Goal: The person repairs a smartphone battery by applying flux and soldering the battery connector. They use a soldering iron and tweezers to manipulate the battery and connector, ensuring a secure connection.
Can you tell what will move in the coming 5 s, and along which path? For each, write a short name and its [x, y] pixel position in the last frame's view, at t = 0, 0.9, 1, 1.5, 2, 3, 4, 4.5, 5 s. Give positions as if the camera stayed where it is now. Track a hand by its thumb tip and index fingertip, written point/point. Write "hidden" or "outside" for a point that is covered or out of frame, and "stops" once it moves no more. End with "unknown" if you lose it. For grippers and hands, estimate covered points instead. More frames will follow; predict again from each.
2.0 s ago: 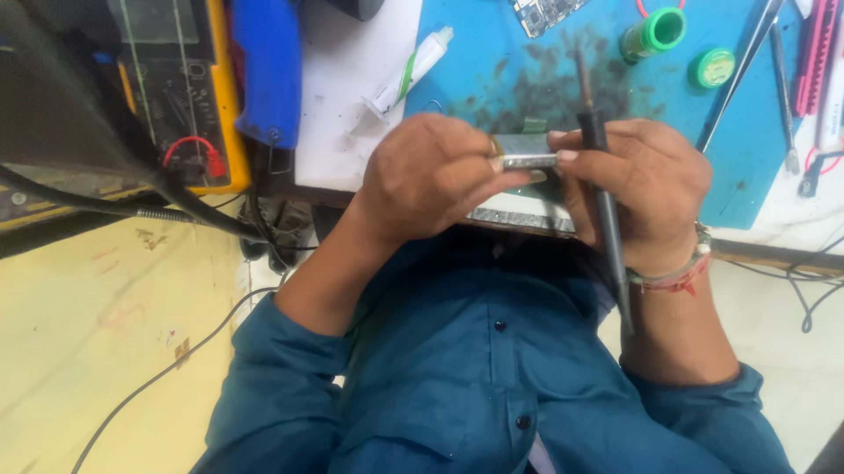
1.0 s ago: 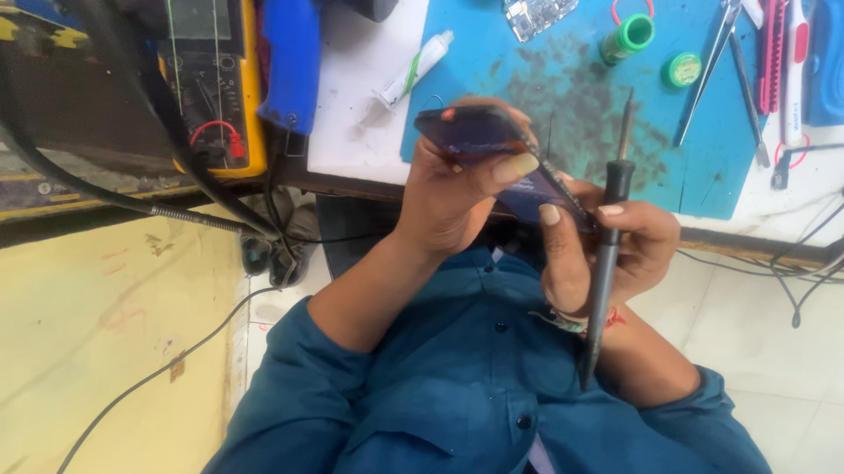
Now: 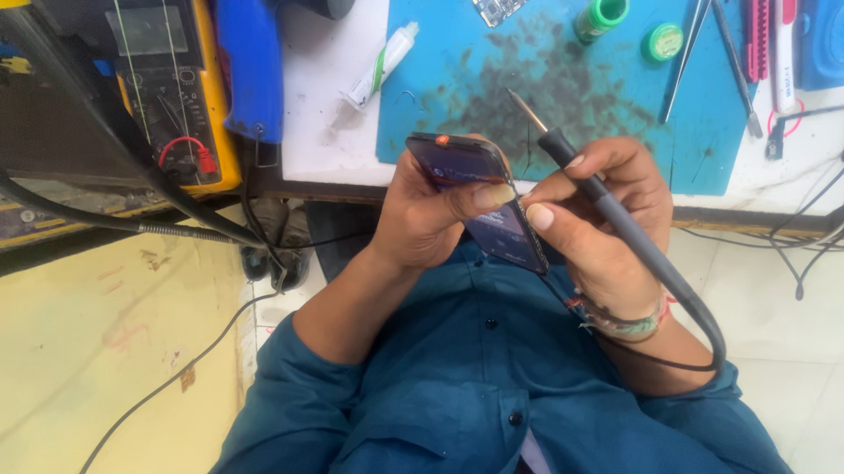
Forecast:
gray-handled soldering iron: [608, 204] [617, 213] [615, 212] [613, 213] [611, 211] [608, 218] stops
left hand: [496, 196]/[493, 178] [504, 207]/[496, 187] [503, 206]/[496, 190] [504, 206]/[496, 189] [501, 204]/[494, 188] [499, 206]/[494, 181] [499, 210]/[495, 192] [500, 214]/[496, 196] [501, 217]/[496, 199]
right hand: [543, 211]/[577, 174] [546, 217]/[577, 181] [545, 218]/[576, 182] [544, 218]/[577, 181] [542, 218]/[574, 179] [539, 220]/[572, 187] [538, 220]/[569, 184] [536, 222]/[569, 192] [536, 225]/[568, 192]

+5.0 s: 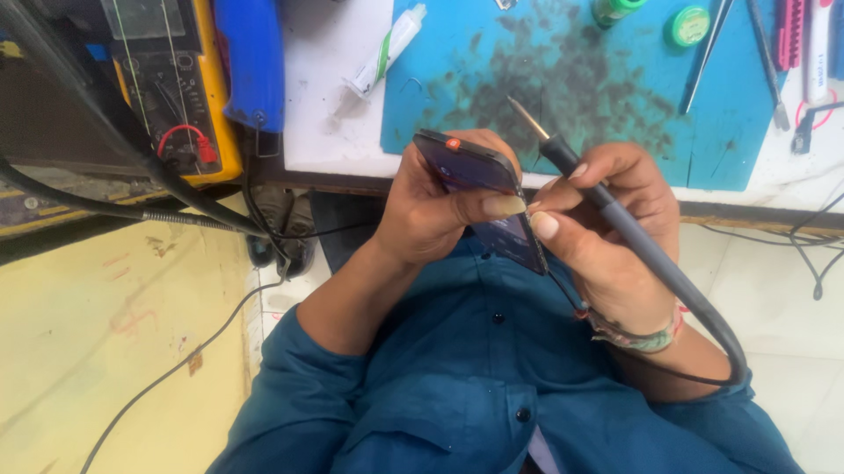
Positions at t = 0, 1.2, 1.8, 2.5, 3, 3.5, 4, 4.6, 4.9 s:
gray-handled soldering iron: [618, 217] [666, 319] [665, 320] [663, 321] [657, 317] [657, 306] [619, 240] [650, 281] [646, 316]
left hand: [506, 211]/[501, 192] [477, 192]/[482, 183] [482, 198]/[484, 187] [482, 200]/[482, 191] [481, 200]/[482, 191] [483, 202]/[483, 193] [505, 221]/[500, 199] [476, 195]/[483, 183] [472, 200]/[473, 191]
right hand: [544, 220]/[578, 185] [623, 304]/[630, 261] [622, 306]/[612, 257] [617, 302]/[613, 261] [619, 304]/[610, 258] [642, 307]/[644, 258] [547, 218]/[578, 193] [626, 275]/[658, 233] [619, 315]/[619, 264]

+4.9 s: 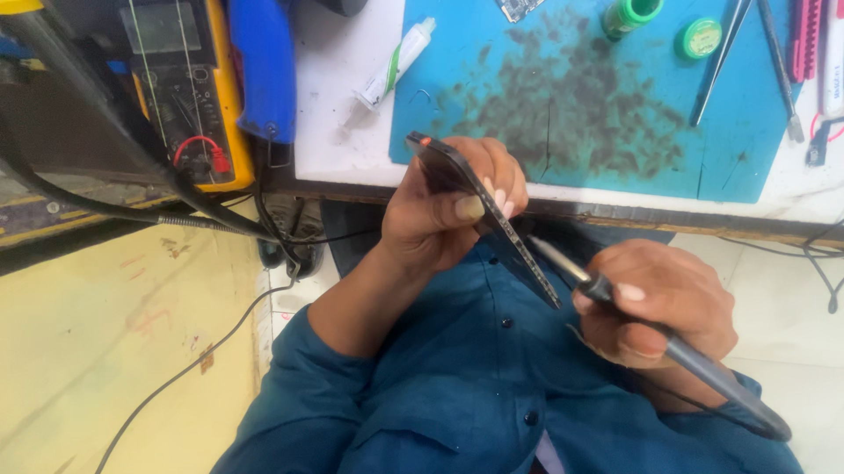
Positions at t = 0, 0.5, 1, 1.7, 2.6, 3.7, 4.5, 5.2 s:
black smartphone with printed screen film: [489, 216] [493, 217] [492, 213] [507, 173] [550, 122] [561, 123] stops
gray-handled soldering iron: [651, 330] [648, 330] [647, 326] [617, 270] [722, 240] [667, 242] stops
left hand: [476, 209]/[478, 200] [483, 212]/[484, 203] [483, 212]/[484, 200] [509, 170]/[496, 123] [511, 143]/[530, 118] [527, 157]/[518, 135] stops
right hand: [623, 329]/[624, 276] [617, 310]/[611, 275] [614, 300]/[612, 273] [558, 218]/[609, 199] [701, 223]/[730, 180] [647, 218]/[649, 195] [641, 216]/[647, 194] [641, 212]/[646, 191]

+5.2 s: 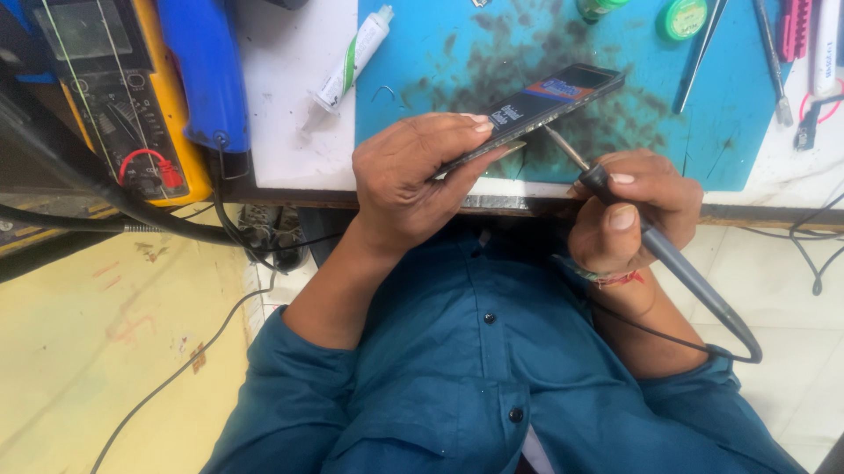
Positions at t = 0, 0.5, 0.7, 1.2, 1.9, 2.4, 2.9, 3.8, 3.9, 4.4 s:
gray-handled soldering iron: [646, 232] [649, 232] [649, 233] [650, 231] [660, 229] [657, 230] [653, 228] [649, 236] [622, 252] [600, 249]
right hand: [622, 205]/[628, 180] [628, 205]/[634, 178] [630, 205]/[631, 180] [630, 206]/[634, 178] [641, 206]/[641, 178] [638, 203]/[641, 176] [635, 202]/[637, 173] [625, 217]/[638, 184] [590, 222]/[613, 197] [561, 209]/[588, 197]

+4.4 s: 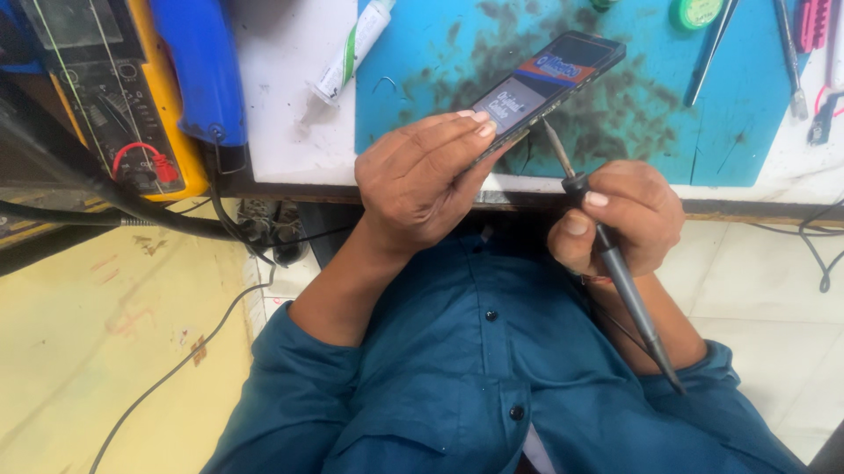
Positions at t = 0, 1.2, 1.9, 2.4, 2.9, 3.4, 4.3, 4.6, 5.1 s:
gray-handled soldering iron: [607, 248] [585, 245] [587, 246] [585, 245] [642, 232] [640, 230] [653, 217] stops
right hand: [567, 207]/[596, 194] [550, 195]/[576, 194] [552, 193]/[579, 195] [550, 192]/[572, 196] [605, 198]/[632, 176] [602, 191]/[627, 170] [615, 182]/[630, 156] [618, 181]/[629, 155] [622, 179]/[631, 153]

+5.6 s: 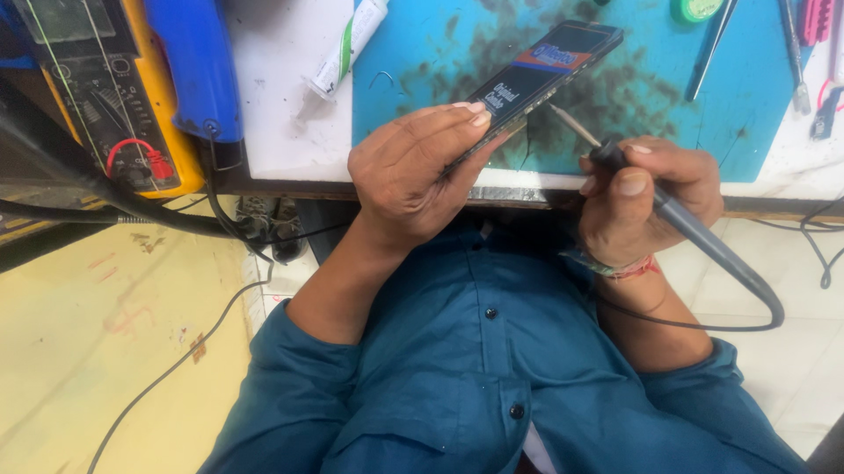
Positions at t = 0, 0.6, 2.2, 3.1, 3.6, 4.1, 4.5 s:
gray-handled soldering iron: [669, 207] [659, 208] [661, 207] [699, 161] [697, 194] [657, 239] [654, 239]
right hand: [636, 178]/[646, 148] [624, 171]/[634, 149] [625, 169]/[633, 146] [669, 125]/[643, 139] [666, 157]/[671, 143] [589, 185]/[613, 177] [586, 179]/[610, 176]

